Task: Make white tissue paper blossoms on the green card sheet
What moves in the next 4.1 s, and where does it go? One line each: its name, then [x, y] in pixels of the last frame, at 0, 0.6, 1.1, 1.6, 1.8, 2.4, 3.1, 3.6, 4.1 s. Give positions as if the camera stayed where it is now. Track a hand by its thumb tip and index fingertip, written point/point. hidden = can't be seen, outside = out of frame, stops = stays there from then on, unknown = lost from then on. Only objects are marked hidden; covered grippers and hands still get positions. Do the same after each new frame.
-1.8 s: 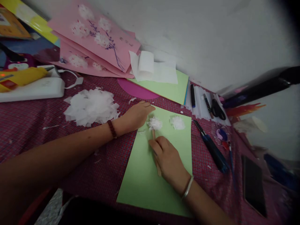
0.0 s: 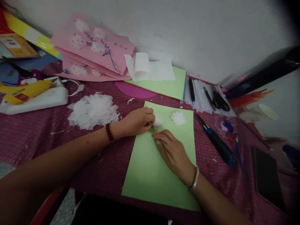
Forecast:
thin wooden stick: [164, 146] [164, 150] [164, 147] [169, 148] [169, 150] [169, 146] [173, 147] [167, 145] [177, 143]
left hand: [150, 124]/[152, 126] [146, 117]/[149, 118] [148, 120]/[148, 122] [146, 122]/[148, 123] [146, 121]/[149, 122] [146, 123]/[152, 121] [147, 122]/[148, 123] [149, 120]/[148, 122] [144, 118]/[146, 119]
right hand: [158, 142]/[151, 138] [161, 149]/[153, 145] [160, 146]/[153, 143] [162, 145]/[155, 142] [162, 146]/[155, 144] [162, 142]/[155, 140] [165, 143]/[159, 143] [161, 142]/[156, 141] [169, 139]/[163, 138]

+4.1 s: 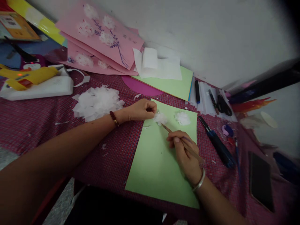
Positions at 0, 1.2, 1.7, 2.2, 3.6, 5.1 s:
thin wooden stick: [183, 142] hidden [204, 155] [184, 144] [176, 128] [179, 130]
yellow hot glue gun: [29, 77] outside [7, 79] hidden [142, 121] [143, 120]
left hand: [150, 115]/[152, 117] [43, 69]/[48, 67] [11, 83]/[19, 85] [18, 114]/[43, 107] [143, 128]/[142, 122] [142, 126]/[140, 122]

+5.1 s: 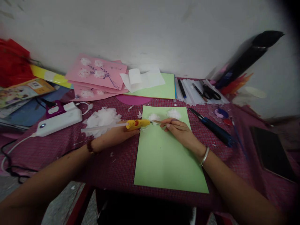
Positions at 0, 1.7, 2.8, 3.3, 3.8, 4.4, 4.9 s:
thin wooden stick: [169, 124] [175, 126] [172, 126] [173, 126] [171, 131] [167, 134] [166, 139]
yellow hot glue gun: [136, 124] [53, 116] [51, 118] stops
small white tissue piece: hidden hidden [149, 119] [152, 122] [155, 122] [154, 121] hidden
left hand: [139, 130]/[138, 128] [48, 125]/[57, 112] [147, 117]/[147, 119] [149, 123]/[152, 122] [149, 122]/[152, 121] [148, 119]/[152, 118] [149, 124]/[148, 121]
right hand: [165, 124]/[161, 124] [170, 125]/[167, 127] [166, 125]/[163, 125] [169, 123]/[165, 124] [164, 130]/[160, 130] [162, 132]/[158, 132] [161, 136]/[154, 134]

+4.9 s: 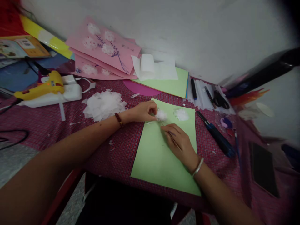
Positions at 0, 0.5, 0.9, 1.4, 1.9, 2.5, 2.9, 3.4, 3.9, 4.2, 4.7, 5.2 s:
thin wooden stick: [172, 137] [173, 136] [183, 135] [179, 135] [175, 136] [178, 134] [174, 134] [177, 127] [184, 128] [179, 132] [186, 130] [187, 131]
left hand: [155, 118]/[154, 115] [154, 116]/[155, 117] [157, 111]/[156, 115] [151, 121]/[149, 119] [142, 111]/[141, 114] [150, 116]/[148, 117] [150, 117]/[151, 118] [146, 116]/[154, 115] [149, 116]/[158, 117] [148, 112]/[154, 112] [148, 95]/[148, 110] [138, 119]/[142, 119]
right hand: [166, 134]/[160, 130] [168, 134]/[161, 130] [177, 132]/[172, 132] [172, 133]/[168, 132] [171, 135]/[165, 132] [173, 132]/[168, 130] [169, 133]/[164, 130] [172, 126]/[167, 125] [179, 126]/[173, 126] [173, 129]/[168, 130] [179, 127]/[175, 128] [179, 127]/[175, 130]

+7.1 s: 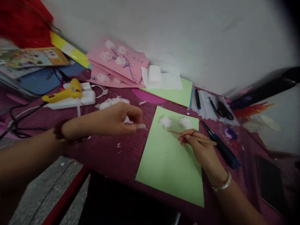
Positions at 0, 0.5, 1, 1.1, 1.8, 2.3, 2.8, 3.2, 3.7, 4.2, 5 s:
thin wooden stick: [193, 137] [180, 137] [183, 134] [183, 134] [180, 139] [177, 142] [177, 141] [183, 138] [182, 138] [185, 140] [213, 148]
small white tissue piece: [141, 126] [161, 123] [164, 126] [164, 126] [165, 124] hidden hidden hidden hidden hidden hidden
left hand: [135, 126]/[135, 129] [151, 127]/[152, 130] [158, 123]/[158, 127] [159, 122]/[159, 126] [159, 122]/[160, 125] [154, 116]/[160, 117] [162, 127]/[163, 128] [162, 124]/[161, 125] [161, 117]/[159, 116] [160, 119]/[162, 117] [171, 116]/[172, 114]
right hand: [185, 134]/[180, 135] [175, 135]/[170, 135] [178, 132]/[174, 133] [179, 131]/[174, 132] [175, 137]/[171, 136] [174, 140]/[167, 137] [173, 139]/[168, 137] [179, 138]/[174, 137] [179, 138]/[174, 137] [181, 139]/[177, 138] [209, 149]/[205, 145]

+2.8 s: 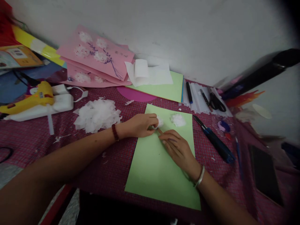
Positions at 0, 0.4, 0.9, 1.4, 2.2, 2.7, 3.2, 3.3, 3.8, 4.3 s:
thin wooden stick: [169, 142] [175, 140] [174, 139] [177, 141] [207, 147] [208, 188] [205, 186] [204, 187] hidden [245, 135]
left hand: [152, 128]/[154, 129] [152, 125]/[152, 126] [151, 117]/[148, 117] [150, 119]/[152, 117] [161, 116]/[162, 113] [136, 192]/[144, 170] [133, 193]/[139, 174] [132, 189]/[138, 177] [136, 197]/[142, 175] [137, 197]/[143, 177]
right hand: [165, 142]/[158, 140] [171, 139]/[166, 138] [170, 139]/[166, 139] [172, 140]/[168, 141] [203, 148]/[199, 144] [204, 188]/[198, 179] [201, 189]/[194, 183] [201, 191]/[193, 184] [209, 186]/[202, 174] [238, 120]/[216, 135]

